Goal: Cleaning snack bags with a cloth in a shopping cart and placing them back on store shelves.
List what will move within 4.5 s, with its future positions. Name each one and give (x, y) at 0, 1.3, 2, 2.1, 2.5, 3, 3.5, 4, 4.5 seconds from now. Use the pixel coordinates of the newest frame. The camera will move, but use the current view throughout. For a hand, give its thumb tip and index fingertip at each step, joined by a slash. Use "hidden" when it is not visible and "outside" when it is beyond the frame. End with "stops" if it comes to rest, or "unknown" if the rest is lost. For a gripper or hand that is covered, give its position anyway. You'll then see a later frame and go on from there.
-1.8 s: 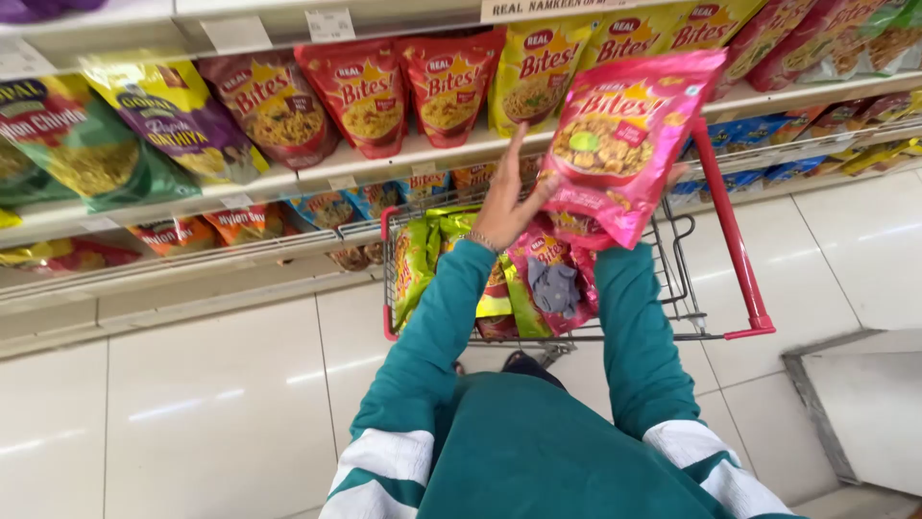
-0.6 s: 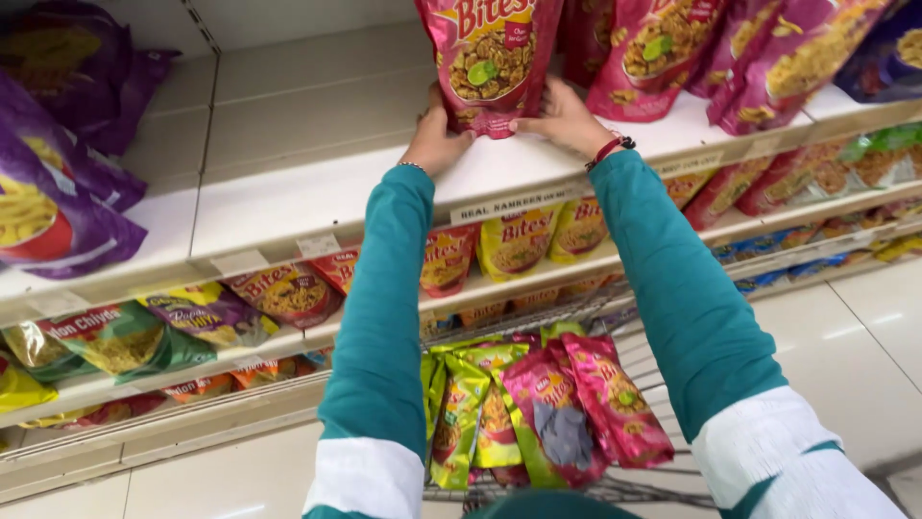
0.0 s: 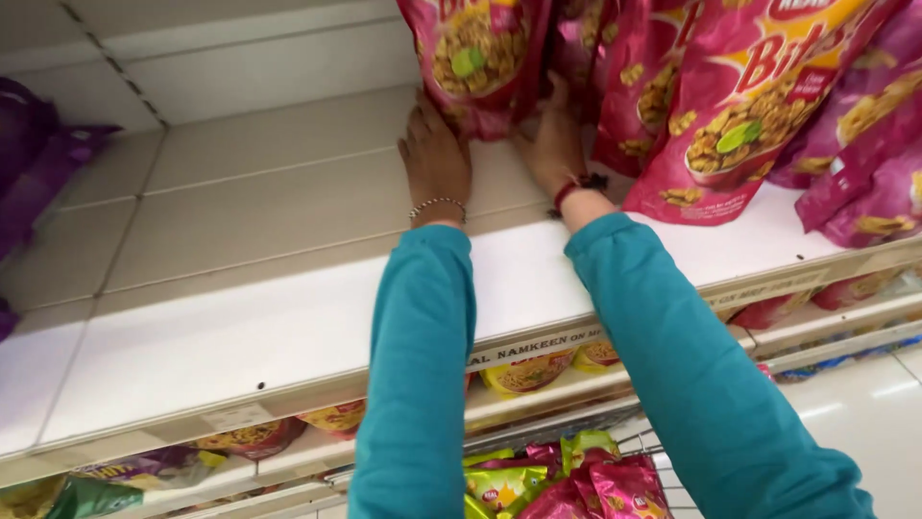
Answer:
pink Bites snack bag: (475, 50) (478, 130) hidden hidden hidden hidden hidden hidden hidden
pink Bites snack bag: (628, 493) (628, 493) (628, 493) (628, 493) (628, 493) (633, 470) (621, 477) (567, 493) (570, 488)
grey cleaning cloth: outside outside outside outside outside (682, 503) (657, 499) (596, 508) outside
left hand: (461, 134)/(413, 90) (527, 227)/(483, 166) outside outside outside (642, 501)/(604, 485) (615, 497)/(593, 470) outside outside
right hand: (508, 132)/(549, 72) (533, 239)/(536, 189) outside outside outside outside/(702, 506) outside/(692, 498) outside/(608, 518) outside

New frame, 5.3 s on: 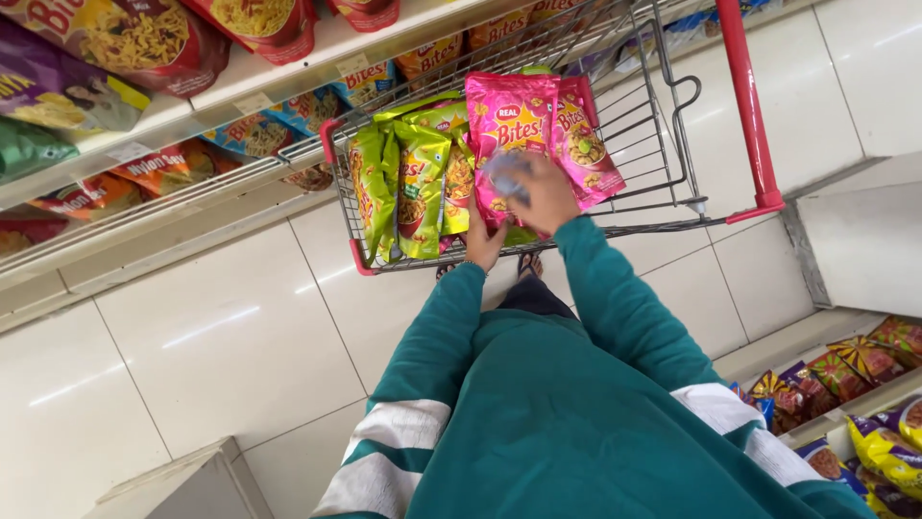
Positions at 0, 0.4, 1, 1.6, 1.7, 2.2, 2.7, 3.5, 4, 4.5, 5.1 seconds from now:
pink Bites snack bag: (511, 141) (508, 148) (502, 144) (504, 139) (504, 134) (508, 146) (488, 90) (514, 135) (510, 136) stops
grey cleaning cloth: (506, 173) (524, 197) (487, 135) (495, 81) (552, 80) (520, 170) (539, 138) (489, 175) (507, 123) (533, 89) (470, 95)
left hand: (509, 220)/(474, 190) (508, 223)/(468, 187) (504, 222)/(464, 183) (506, 214)/(465, 176) (506, 213)/(464, 174) (491, 195)/(475, 190) (473, 132)/(458, 115) (469, 197)/(453, 177) (461, 211)/(454, 201) stops
right hand: (514, 194)/(507, 161) (531, 209)/(525, 181) (488, 165)/(483, 127) (506, 114)/(493, 89) (546, 105)/(545, 78) (519, 184)/(516, 171) (532, 141)/(537, 115) (503, 196)/(476, 177) (497, 167)/(489, 132) (512, 130)/(514, 92) (483, 128)/(457, 103)

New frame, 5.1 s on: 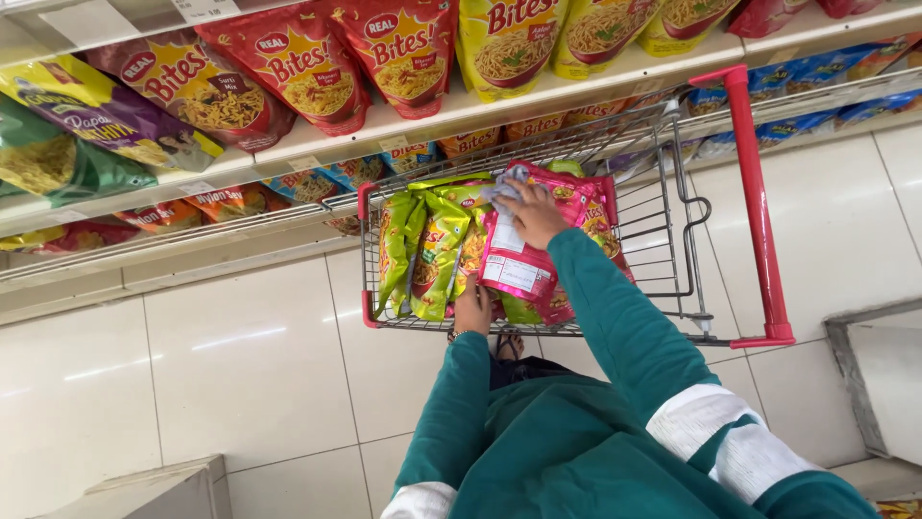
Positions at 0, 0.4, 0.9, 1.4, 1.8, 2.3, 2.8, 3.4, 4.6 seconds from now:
pink Bites snack bag: (530, 234) (528, 233) (532, 223) (536, 226) (534, 229) (542, 233) (545, 237) (534, 182) outside
grey cleaning cloth: (509, 189) (521, 190) (502, 240) (515, 267) (516, 278) (591, 274) (593, 268) (599, 274) (599, 274)
left hand: (482, 282)/(481, 272) (482, 284)/(481, 279) (478, 283)/(477, 276) (479, 286)/(477, 277) (480, 286)/(477, 275) (476, 270)/(483, 262) (536, 264)/(504, 263) (525, 255)/(507, 231) outside
right hand: (517, 216)/(498, 191) (532, 222)/(522, 189) (503, 280)/(494, 257) (512, 309)/(505, 278) (526, 316)/(510, 290) (598, 256)/(608, 244) (581, 272)/(595, 249) (534, 230)/(538, 194) outside

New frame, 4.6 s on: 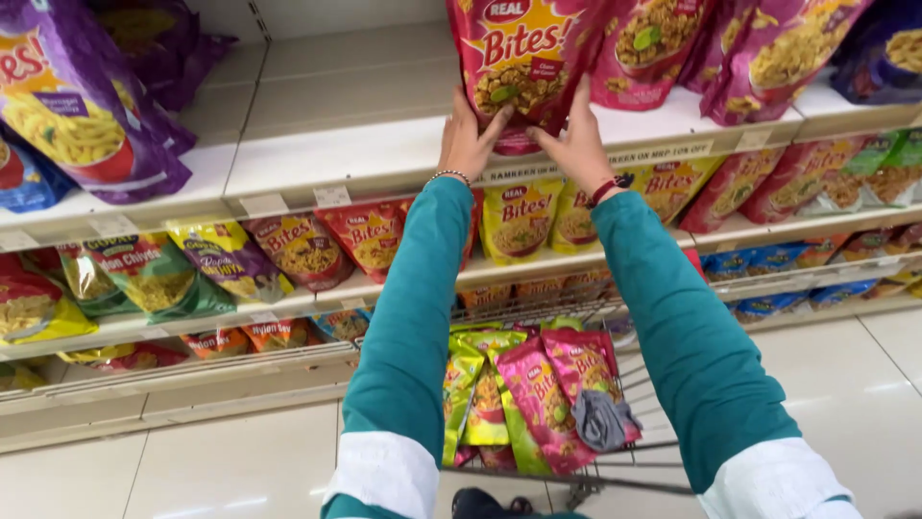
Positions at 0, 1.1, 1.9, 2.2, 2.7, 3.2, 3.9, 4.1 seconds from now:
pink Bites snack bag: (521, 65) (531, 11) hidden hidden hidden hidden hidden hidden
pink Bites snack bag: (588, 375) (588, 375) (588, 375) (588, 375) (588, 375) (573, 361) (531, 362) (525, 357)
grey cleaning cloth: (604, 420) (604, 420) (604, 420) (604, 420) (596, 401) (608, 384) (537, 363) (520, 373)
left hand: (508, 104)/(462, 81) (520, 78)/(479, 54) (532, 124)/(501, 82) (528, 316)/(519, 285) (550, 410)/(553, 400) (564, 399)/(561, 396) (510, 410)/(499, 400) (545, 446)/(496, 392)
right hand: (528, 128)/(584, 64) (544, 69)/(554, 33) (571, 122)/(580, 84) (565, 306)/(556, 291) (589, 432)/(605, 385) (602, 398)/(619, 370) (540, 383)/(526, 368) (533, 386)/(523, 366)

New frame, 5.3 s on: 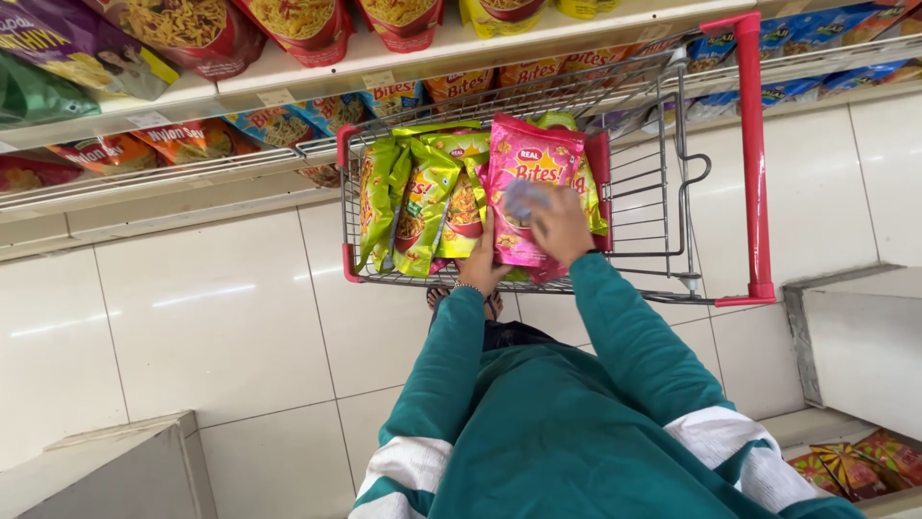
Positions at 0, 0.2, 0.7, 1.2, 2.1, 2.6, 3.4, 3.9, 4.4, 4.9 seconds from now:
pink Bites snack bag: (532, 192) (527, 190) (525, 186) (530, 186) (539, 200) (531, 204) (558, 211) (538, 225) (534, 215) (544, 211)
grey cleaning cloth: (524, 199) (568, 149) (551, 123) (541, 180) (519, 238) (554, 228) (574, 191) (571, 188) (561, 167) (590, 170)
left hand: (511, 268)/(484, 207) (513, 267)/(485, 206) (515, 266)/(485, 206) (511, 270)/(488, 208) (502, 264)/(483, 205) (491, 215)/(489, 209) (540, 241)/(547, 221) (478, 253)/(477, 226) (478, 248)/(475, 242) (479, 250)/(475, 240)
right hand: (533, 221)/(521, 206) (560, 164)/(571, 139) (535, 145)/(531, 123) (539, 201)/(545, 180) (506, 260)/(506, 225) (530, 238)/(557, 207) (573, 201)/(582, 171) (557, 213)/(559, 186) (554, 192)/(550, 167) (576, 193)/(585, 167)

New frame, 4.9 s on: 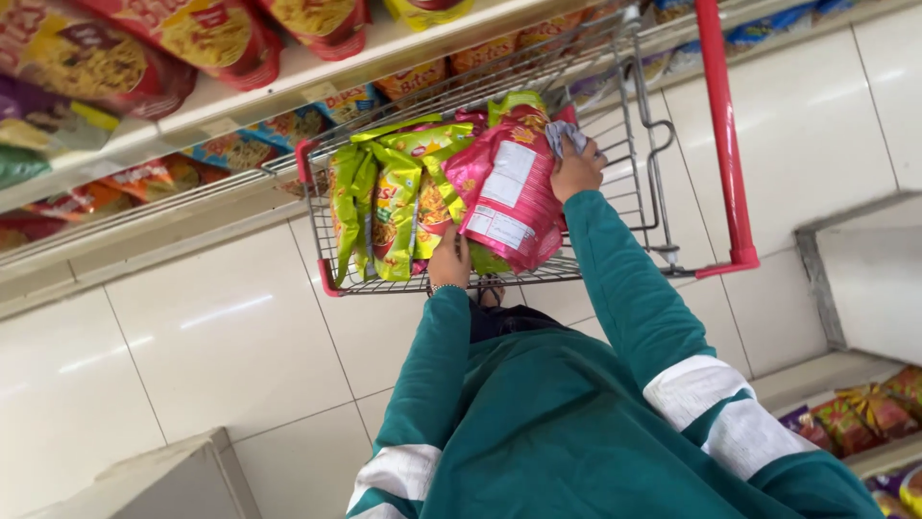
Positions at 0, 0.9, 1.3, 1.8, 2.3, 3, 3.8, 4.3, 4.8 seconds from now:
pink Bites snack bag: (514, 192) (518, 186) (488, 144) (479, 141) (514, 12) outside outside outside outside
grey cleaning cloth: (565, 137) (560, 209) (510, 170) (531, 212) (540, 246) stops
left hand: (465, 236)/(460, 227) (488, 245)/(486, 202) (500, 210)/(461, 155) (487, 189)/(446, 168) (489, 125)/(464, 78) outside outside outside outside
right hand: (557, 162)/(563, 133) (550, 193)/(558, 182) (510, 180)/(509, 154) (531, 198)/(534, 181) (537, 66)/outside outside unknown

